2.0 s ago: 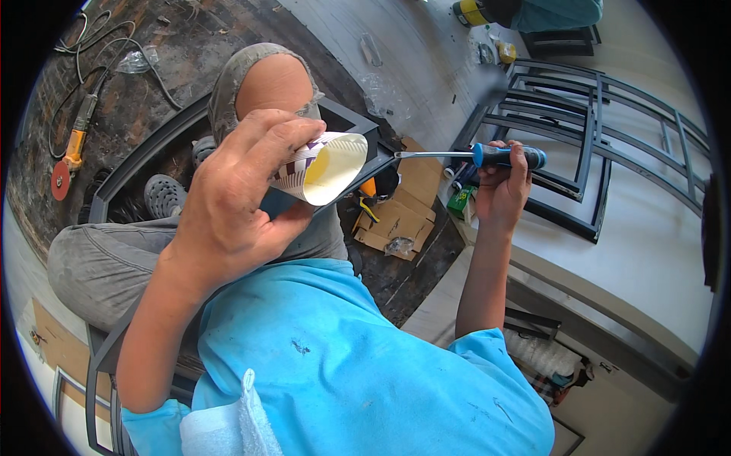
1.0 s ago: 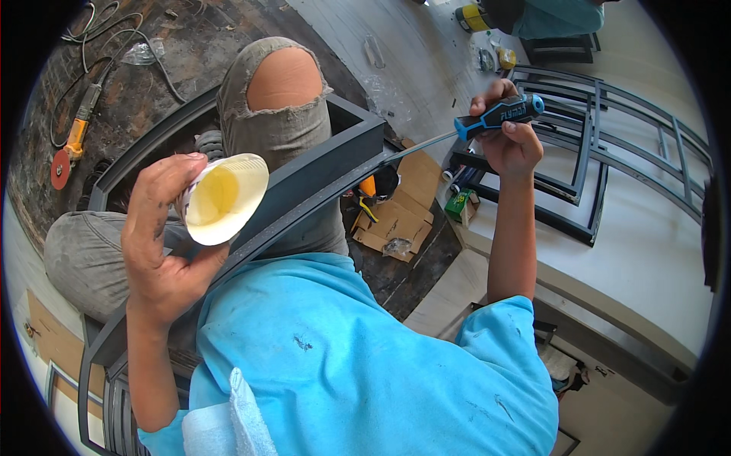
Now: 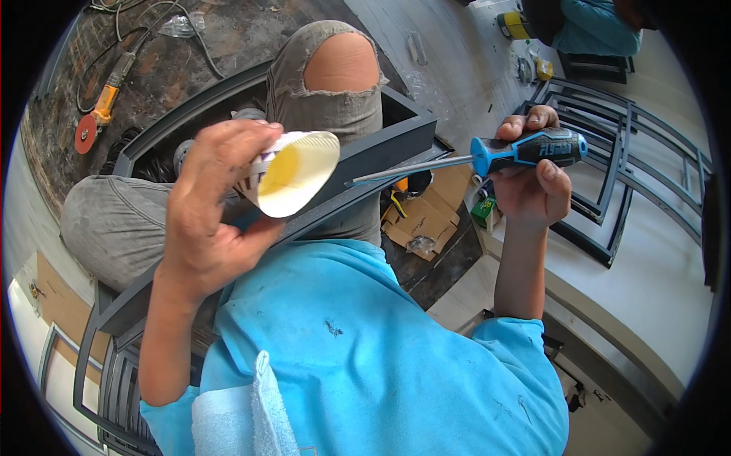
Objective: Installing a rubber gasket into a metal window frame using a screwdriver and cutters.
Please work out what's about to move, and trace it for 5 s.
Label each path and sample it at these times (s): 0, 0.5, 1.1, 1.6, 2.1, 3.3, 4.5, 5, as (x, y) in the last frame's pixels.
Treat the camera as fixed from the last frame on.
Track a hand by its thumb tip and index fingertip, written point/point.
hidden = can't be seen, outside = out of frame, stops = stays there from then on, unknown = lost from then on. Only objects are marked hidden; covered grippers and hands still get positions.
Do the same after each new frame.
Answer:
patterned paper cup: (289, 173) (274, 169) (295, 183) (295, 189) (248, 180) (213, 185) (183, 191) (173, 199)
blue and black screwdriver: (480, 157) (462, 164) (496, 158) (417, 149) (435, 174) (394, 185) (384, 188) (352, 211)
left hand: (273, 205)/(284, 132) (257, 202)/(259, 129) (278, 215)/(284, 140) (282, 216)/(286, 148) (240, 211)/(234, 141) (215, 215)/(187, 152) (195, 221)/(153, 169) unknown
right hand: (547, 172)/(535, 116) (513, 167)/(502, 125) (562, 191)/(560, 121) (488, 162)/(488, 98) (504, 175)/(486, 122) (452, 180)/(442, 142) (445, 185)/(433, 140) (408, 198)/(393, 146)

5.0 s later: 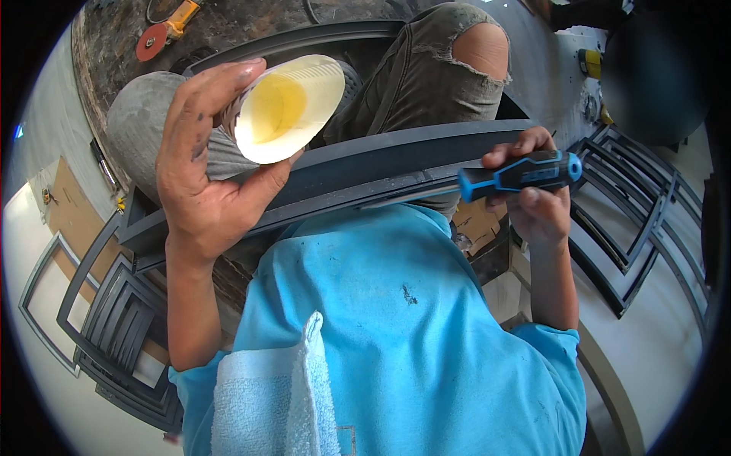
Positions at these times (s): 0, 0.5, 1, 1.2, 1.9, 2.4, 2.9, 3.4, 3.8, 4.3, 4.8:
patterned paper cup: (298, 106) (282, 110) (292, 135) (317, 163) (348, 171) (319, 177) (291, 160) (283, 157) (271, 163) (252, 195) (199, 211)
blue and black screwdriver: (469, 185) (467, 179) (505, 160) (560, 155) (486, 148) (525, 170) (463, 174) (471, 179) (545, 167) (376, 153) (372, 183)
right hand: (526, 189)/(520, 140) (527, 190)/(523, 137) (571, 181)/(561, 122) (627, 199)/(619, 125) (561, 169)/(561, 97) (598, 182)/(579, 125) (519, 175)/(515, 140) (529, 197)/(523, 145) (596, 198)/(590, 144) (469, 163)/(470, 79) (455, 180)/(442, 109)

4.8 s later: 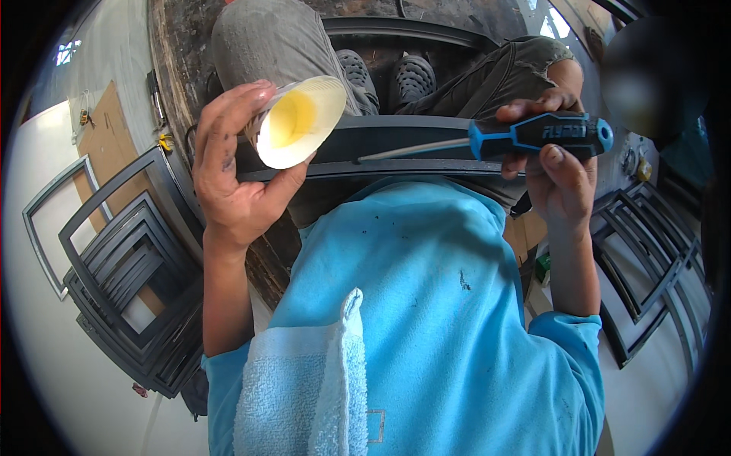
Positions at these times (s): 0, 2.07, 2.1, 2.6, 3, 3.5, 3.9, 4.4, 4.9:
patterned paper cup: (296, 121) (314, 121) (316, 123) (324, 129) (233, 134) (229, 134) (245, 143) (241, 159) (203, 159)
blue and black screwdriver: (480, 139) (526, 174) (535, 170) (468, 121) (433, 142) (429, 152) (456, 127) (365, 115) (354, 147)
left hand: (302, 149)/(271, 90) (310, 145)/(287, 81) (314, 147)/(291, 81) (315, 155)/(301, 91) (248, 157)/(202, 112) (242, 158)/(191, 112) (257, 163)/(210, 116) (251, 179)/(208, 135) (220, 176)/(170, 146)
right hand: (552, 148)/(544, 95) (573, 227)/(580, 169) (581, 228)/(592, 166) (542, 169)/(552, 89) (508, 149)/(503, 87) (494, 164)/(492, 108) (533, 201)/(549, 97) (455, 146)/(439, 56) (416, 154)/(413, 93)

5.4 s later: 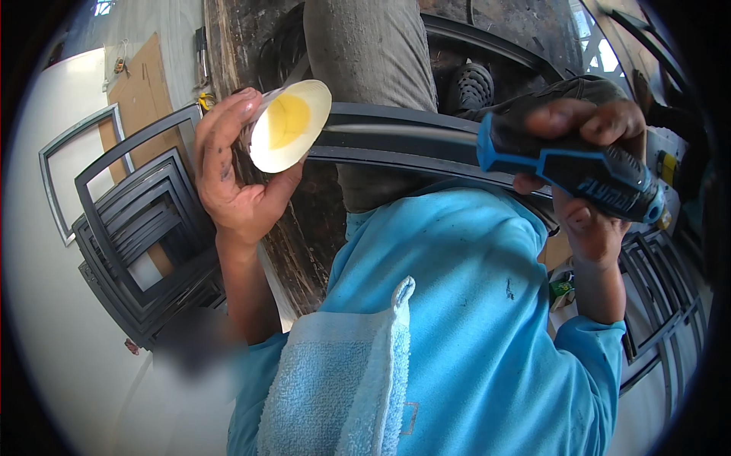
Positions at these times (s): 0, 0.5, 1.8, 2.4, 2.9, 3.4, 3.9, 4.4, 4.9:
patterned paper cup: (287, 125) (273, 128) (410, 77) (657, 296) (486, 266) (473, 270) (473, 270) hidden hidden
blue and black screwdriver: (491, 142) (383, 112) hidden (649, 286) (473, 281) (466, 284) (523, 242) hidden hidden
black rubber gasket strip: hidden hidden hidden hidden hidden hidden hidden (233, 107) (278, 113)
left hand: (297, 146)/(253, 99) (283, 153)/(241, 108) (399, 133)/(371, 17) (595, 204)/(653, 174) (508, 1)/outside outside (163, 30)/(155, 11) (293, 152)/(284, 149) (327, 150)/(318, 157)
right hand: (551, 212)/(574, 123) (463, 145)/(467, 54) unknown

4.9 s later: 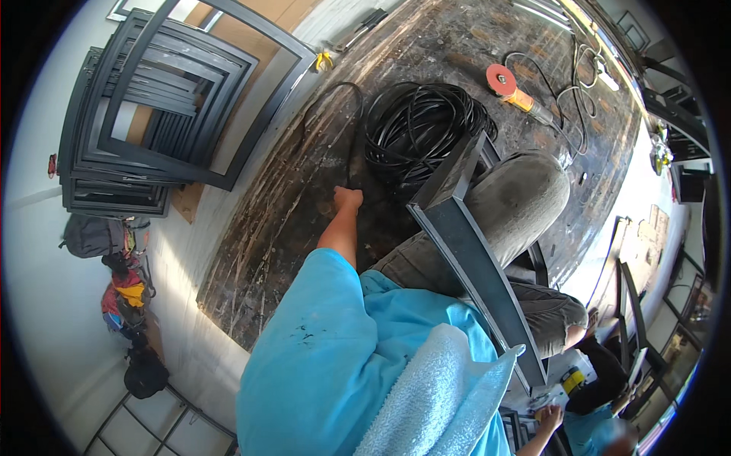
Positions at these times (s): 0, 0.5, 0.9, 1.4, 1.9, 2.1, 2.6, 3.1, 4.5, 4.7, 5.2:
dark gray metal window frame: (482, 279) (482, 279) (482, 279) (481, 277) (592, 226) (610, 207) (603, 210) (593, 215) (476, 303) stops
black rubber gasket strip: (355, 131) (358, 131) (354, 75) (354, 96) (367, 134) (365, 135) (406, 121) (406, 109) outside (564, 124) (552, 156)
left hand: (356, 191)/(342, 188) (357, 192)/(348, 188) (359, 95)/(358, 95) (337, 111)/(337, 117) (349, 177)/(343, 172) (350, 183)/(343, 178) (404, 144)/(399, 140) (408, 122)/(401, 123) unknown
right hand: (558, 404)/(557, 404) (564, 401)/(566, 399) (596, 382)/(600, 376) (508, 340)/(527, 316) (607, 286)/(600, 291) (623, 269)/(617, 270) (619, 276)/(618, 269) (608, 285)/(610, 276) (415, 319)/(416, 325) (416, 308)/(417, 321) (417, 298)/(420, 312)

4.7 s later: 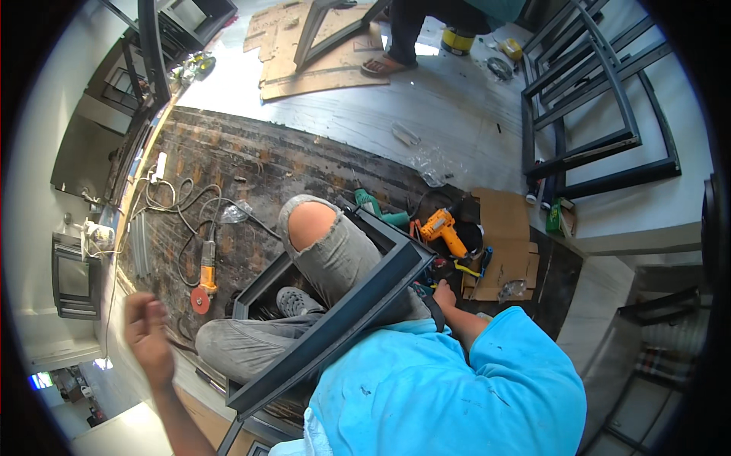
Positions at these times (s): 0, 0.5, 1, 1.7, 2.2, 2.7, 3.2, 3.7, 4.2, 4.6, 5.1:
black rubber gasket strip: (178, 344) (215, 323) (239, 316) (289, 251) (243, 258) (217, 255) (201, 253) (197, 265) (199, 259) (206, 260) (229, 255)
snips with yellow and blue handles: (429, 287) (429, 286) (429, 286) (491, 183) (303, 213) (258, 236) (265, 246) (255, 255) (260, 253) (269, 233) (325, 223)
left hand: (152, 304)/(152, 301) (191, 287)/(190, 281) (216, 281)/(218, 276) (280, 259)/(287, 260) (236, 268)/(243, 266) (213, 265)/(219, 262) (198, 263)/(207, 258) (194, 272)/(204, 267) (200, 269)/(208, 266) (202, 267)/(208, 263) (224, 265)/(230, 257)
right hand: (425, 294)/(440, 285) (414, 297)/(431, 285) (427, 290)/(439, 286) (485, 235)/(489, 230) (368, 250)/(352, 217) (330, 261)/(296, 238) (349, 270)/(310, 228) (340, 279)/(300, 239) (341, 274)/(303, 234) (343, 254)/(328, 233) (399, 253)/(367, 208)

